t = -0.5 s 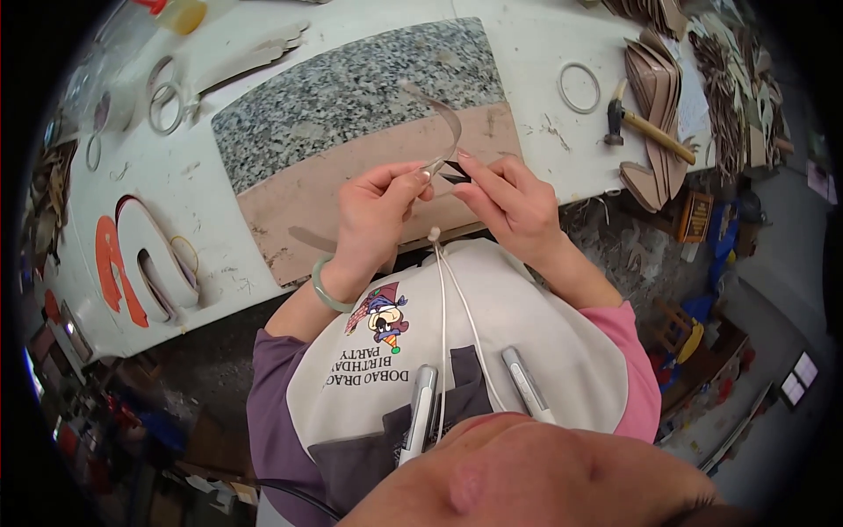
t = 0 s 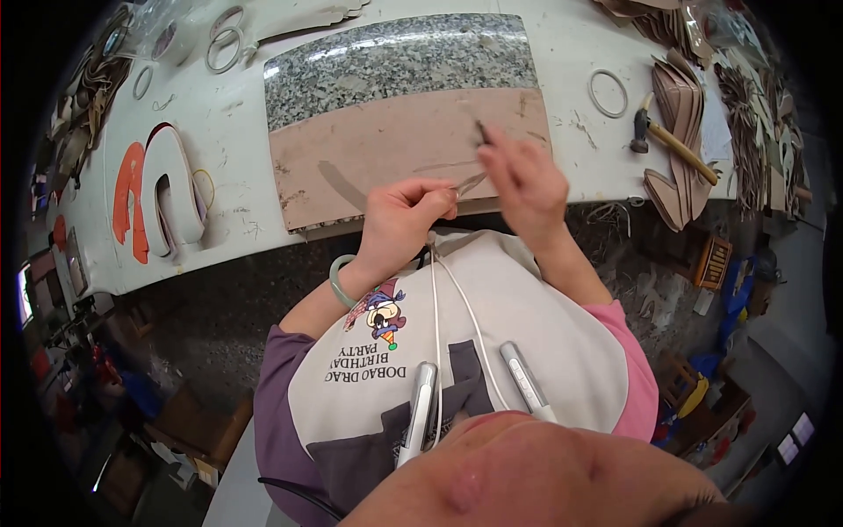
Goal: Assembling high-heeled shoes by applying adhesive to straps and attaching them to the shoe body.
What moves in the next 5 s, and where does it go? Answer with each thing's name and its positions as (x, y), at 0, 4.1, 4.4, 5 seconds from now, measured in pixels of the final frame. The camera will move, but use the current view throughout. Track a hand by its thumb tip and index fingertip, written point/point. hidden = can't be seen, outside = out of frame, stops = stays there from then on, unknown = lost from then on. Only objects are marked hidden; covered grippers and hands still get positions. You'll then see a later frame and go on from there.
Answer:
black thread snips: (483, 134) (607, 72) stops
wooden-handled hammer: (666, 141) (532, 109) (523, 114) (519, 120)
long beige leather strap: (454, 192) (354, 177) stops
left hand: (434, 186)/(446, 178) (466, 150)/(469, 145) (462, 145)/(466, 141) (457, 144)/(458, 145)
right hand: (490, 159)/(496, 129) (497, 119)/(504, 119) (489, 116)/(498, 120) (489, 125)/(494, 125)

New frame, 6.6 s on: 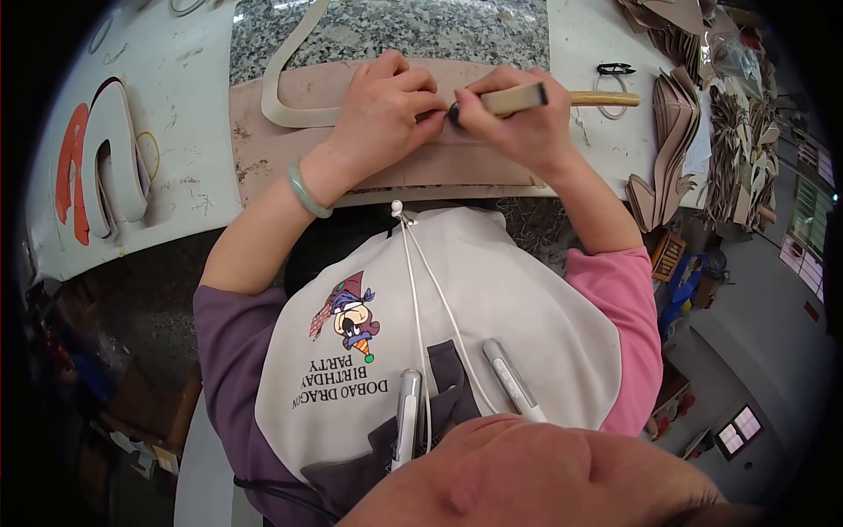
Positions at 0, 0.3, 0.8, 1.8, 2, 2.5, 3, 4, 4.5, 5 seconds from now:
wooden-handled hammer: (523, 99) (523, 93) (519, 84) (509, 86) (512, 86) (529, 93) (535, 99) (502, 78) (474, 61) (448, 46)
long beige leather strap: (319, 117) (318, 118) (318, 112) (318, 103) (320, 103) (329, 106) (329, 107) (400, 105) (384, 102) (369, 99)
left hand: (436, 112)/(438, 112) (436, 109)/(438, 109) (433, 111)/(435, 110) (430, 111)/(431, 107) (426, 114)/(427, 110) (431, 110)/(435, 105) (421, 108)/(428, 103) (383, 101)/(389, 98) (363, 99)/(368, 95) (349, 99)/(352, 96)
right hand: (477, 95)/(492, 103) (471, 92)/(477, 91) (474, 81)/(493, 92) (463, 87)/(475, 89) (458, 89)/(471, 96) (469, 90)/(484, 92) (464, 86)/(481, 89) (431, 77)/(448, 77) (401, 75)/(416, 70) (381, 72)/(396, 70)

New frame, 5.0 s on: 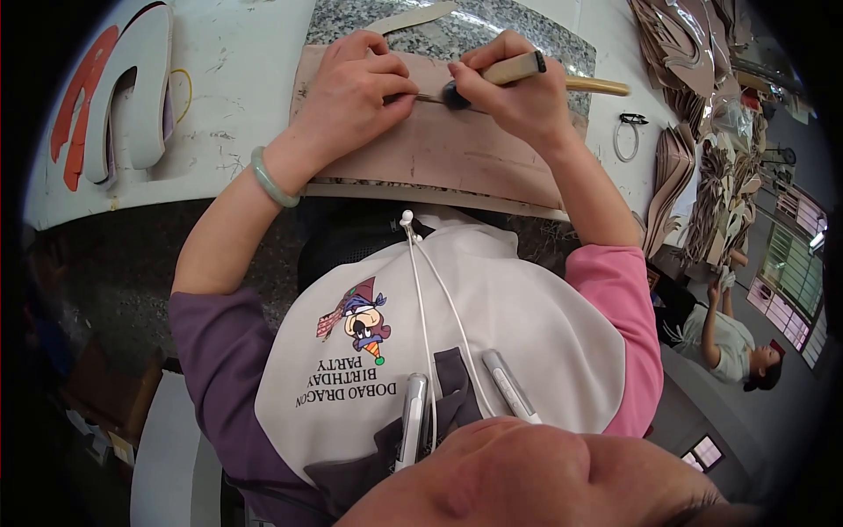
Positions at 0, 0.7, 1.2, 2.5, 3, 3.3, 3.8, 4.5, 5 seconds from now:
wooden-handled hammer: (522, 70) (494, 61) (602, 69) (594, 137) (590, 131) (593, 136) (605, 150) (598, 140) (585, 118)
long beige leather strap: (427, 99) (405, 84) (417, 87) (482, 152) (483, 156) (481, 152) (476, 158) (468, 152) (467, 148)
left hand: (407, 93)/(410, 91) (401, 90)/(399, 89) (452, 26)/(442, 23) (505, 121)/(513, 118) (494, 122)/(509, 118) (505, 124)/(510, 121) (508, 117)/(506, 117) (502, 117)/(505, 119) (492, 108)/(496, 106)
right hand: (451, 75)/(468, 78) (441, 74)/(459, 72) (540, 57)/(554, 62) (549, 120)/(564, 126) (547, 115)/(563, 121) (549, 120)/(565, 126) (557, 134)/(573, 143) (549, 122)/(565, 128) (537, 107)/(553, 113)

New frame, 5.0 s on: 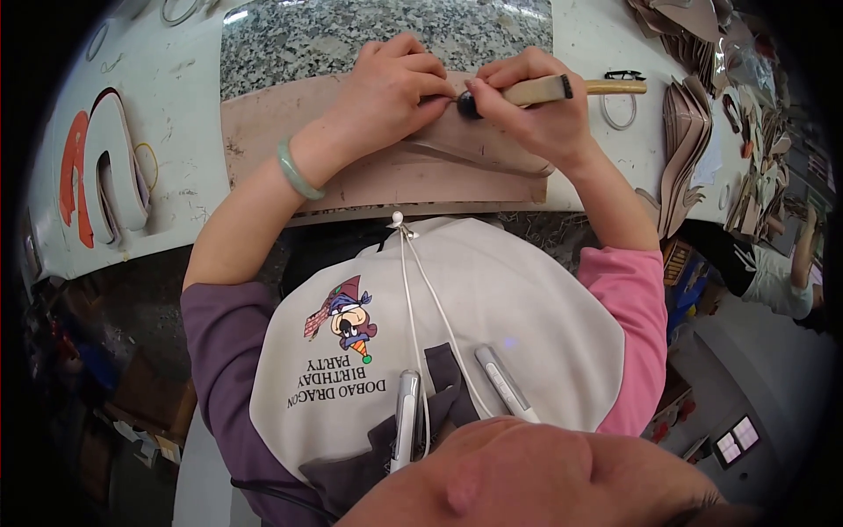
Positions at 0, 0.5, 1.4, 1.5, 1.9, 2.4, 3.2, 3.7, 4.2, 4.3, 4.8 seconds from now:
wooden-handled hammer: (545, 91) (526, 76) (493, 57) (473, 54) (468, 49) (527, 81) (518, 66) (596, 95) (549, 115) stops
long beige leather strap: (424, 146) (408, 142) (374, 148) (372, 146) (377, 147) (394, 145) (393, 141) (407, 167) (420, 122) (421, 124) (410, 63)
left hand: (444, 98)/(448, 94) (425, 87)/(428, 85) (395, 79)/(395, 79) (394, 84)/(394, 82) (385, 88)/(387, 82) (423, 91)/(423, 93) (414, 88)/(421, 81) (424, 129)/(440, 122) (461, 92)/(475, 77) (452, 101)/(462, 74) (362, 91)/(384, 71)
right hand: (486, 89)/(503, 92) (474, 80)/(494, 82) (422, 67)/(444, 66) (419, 66)/(440, 66) (406, 65)/(427, 62) (463, 90)/(483, 88) (450, 79)/(470, 81) (525, 89)/(550, 89) (490, 118)/(509, 118) stops

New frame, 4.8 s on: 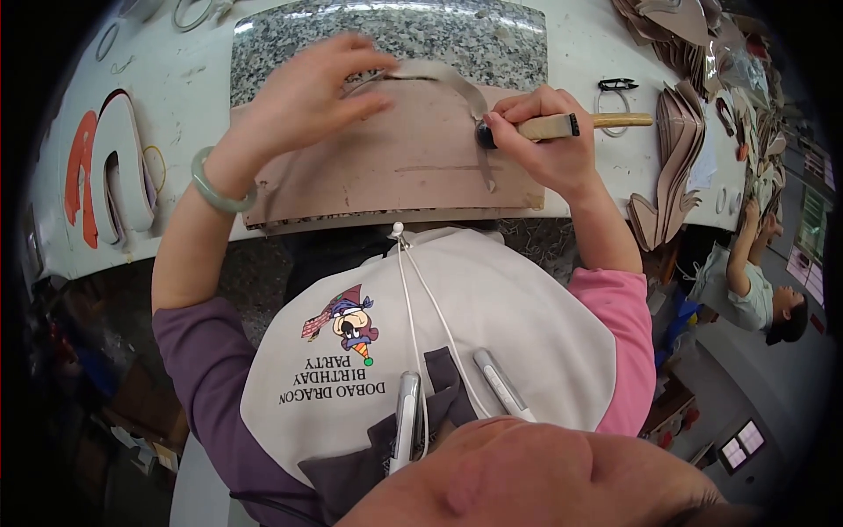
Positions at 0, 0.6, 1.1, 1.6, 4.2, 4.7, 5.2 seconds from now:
wooden-handled hammer: (553, 126) (604, 152) (591, 141) (587, 129) (582, 120) (569, 112) (558, 103)
long beige leather strap: (419, 70) (502, 122) (503, 127) (500, 117) (493, 110) (486, 105) (481, 99)
left hand: (371, 96)/(393, 77) (487, 113)/(495, 109) (492, 122)/(497, 120) (494, 114)/(492, 117) (478, 108)/(481, 106) (473, 110)/(472, 109) (475, 106)/(472, 109)
right hand: (497, 123)/(513, 126) (545, 133)/(563, 138) (537, 128)/(553, 132) (532, 116)/(548, 120) (519, 99)/(531, 102) (514, 101)/(527, 104) (513, 94)/(526, 99)

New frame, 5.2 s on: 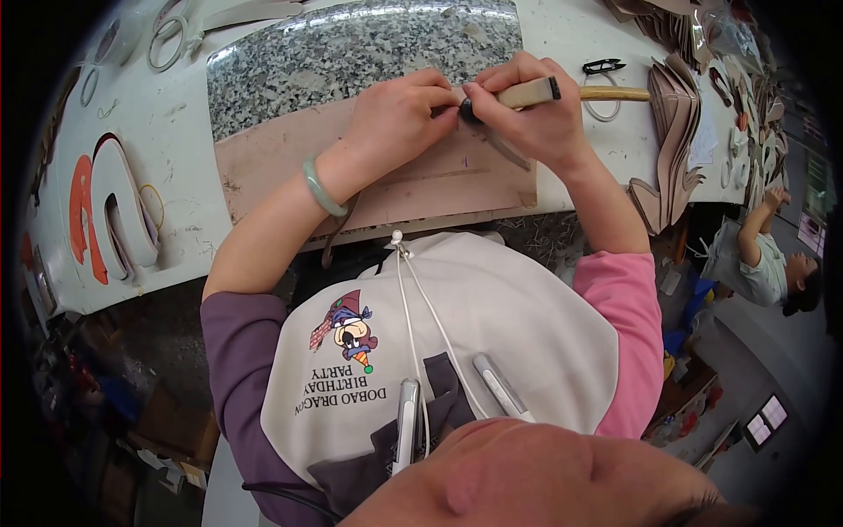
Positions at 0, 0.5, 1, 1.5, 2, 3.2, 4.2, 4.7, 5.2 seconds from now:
wooden-handled hammer: (533, 94) (538, 97) (540, 95) (537, 92) (539, 101) (554, 120) (542, 111) (543, 100) (534, 92)
long beige leather strap: (458, 100) (455, 104) (454, 105) (454, 101) (451, 104) (471, 116) (462, 103) (458, 104) (452, 102)
left hand: (452, 108)/(451, 111) (439, 110)/(444, 102) (444, 113)/(444, 110) (444, 113)/(444, 109) (435, 117)/(442, 109) (455, 115)/(459, 116) (449, 111)/(455, 112) (444, 110)/(446, 111) (436, 106)/(440, 105)
right hand: (486, 91)/(500, 95) (479, 97)/(493, 98) (481, 95)/(496, 98) (475, 92)/(489, 96) (478, 99)/(495, 103) (494, 118)/(514, 123) (485, 104)/(503, 105) (480, 104)/(496, 105) (473, 98)/(487, 99)

